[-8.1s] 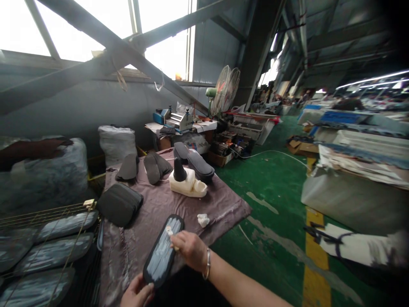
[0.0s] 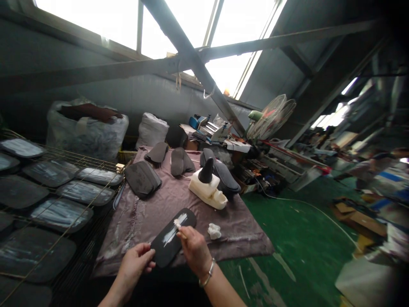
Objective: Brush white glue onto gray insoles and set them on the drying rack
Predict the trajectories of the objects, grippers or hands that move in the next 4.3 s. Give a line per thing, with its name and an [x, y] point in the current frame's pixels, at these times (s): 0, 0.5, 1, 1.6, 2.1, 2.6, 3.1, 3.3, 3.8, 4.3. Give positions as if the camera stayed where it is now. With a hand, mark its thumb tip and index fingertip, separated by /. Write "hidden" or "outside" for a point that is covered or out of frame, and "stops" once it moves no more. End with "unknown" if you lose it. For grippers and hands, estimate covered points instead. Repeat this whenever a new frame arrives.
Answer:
small glue brush: [180, 228] [197, 214] [189, 227] [189, 225] [162, 239] [166, 238] [179, 230] [172, 242] [182, 233] [180, 239]
right hand: [183, 233]/[178, 230] [199, 215]/[197, 218] [196, 225]/[193, 229] [194, 228]/[190, 227] [169, 239]/[165, 243] [178, 225]/[177, 235] [183, 225]/[182, 235] [183, 230]/[183, 241] [185, 229]/[184, 239] [191, 226]/[190, 235]

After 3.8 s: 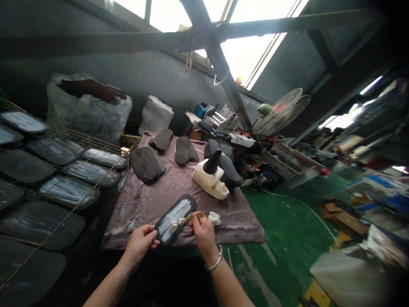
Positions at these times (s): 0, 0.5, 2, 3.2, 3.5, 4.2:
small glue brush: [187, 219] [184, 224] [194, 209] [205, 200] [190, 219] [181, 212]
right hand: [190, 216]/[188, 224] [195, 214]/[193, 221] [191, 216]/[189, 216] [211, 201]/[207, 201] [195, 219]/[191, 218] [183, 216]/[181, 216]

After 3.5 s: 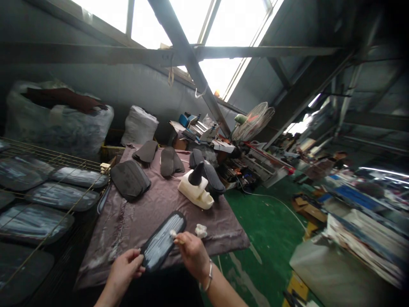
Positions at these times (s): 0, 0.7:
small glue brush: [176, 236] [167, 230]
right hand: [181, 236]/[178, 235] [170, 234]/[168, 234]

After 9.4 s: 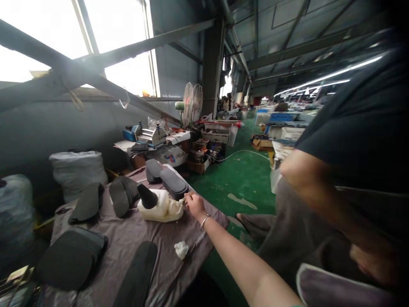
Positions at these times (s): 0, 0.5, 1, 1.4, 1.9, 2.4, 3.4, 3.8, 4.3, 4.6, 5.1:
small glue brush: [184, 200] [182, 201] [186, 210] [130, 289] [122, 292] [121, 280] outside [129, 299] [136, 255] [126, 274] [136, 255]
gray insole: hidden hidden [129, 296] [125, 300] [122, 302] outside [123, 299] stops
right hand: [186, 194]/[186, 201] [182, 198]/[184, 203] [189, 208]/[191, 215] [139, 270]/[141, 281] outside [120, 293]/[119, 293] outside outside [139, 262]/[136, 261] [130, 281]/[126, 279] [138, 271]/[134, 269]

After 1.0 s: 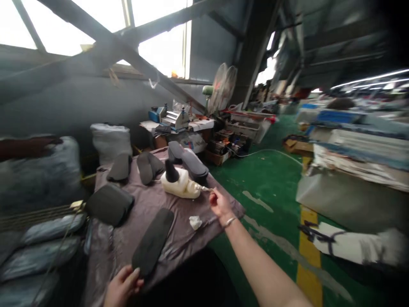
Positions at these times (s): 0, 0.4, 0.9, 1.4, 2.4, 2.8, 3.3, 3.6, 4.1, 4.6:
small glue brush: [206, 189] [156, 236] [150, 236] [150, 228] [148, 250] [156, 242] [162, 213] [153, 225] [161, 214] [162, 228]
gray insole: [153, 241] [150, 242] [148, 243] [146, 246] [149, 242] stops
left hand: [143, 267]/[137, 269] [136, 270]/[132, 274] stops
right hand: [210, 189]/[211, 195] [163, 225]/[163, 233] [150, 247]/[148, 247] [149, 236]/[148, 236] [153, 246]/[152, 249] [157, 248]/[155, 248] [164, 219]/[162, 218] [156, 230]/[153, 228] [162, 226]/[159, 223] [163, 238]/[159, 236]

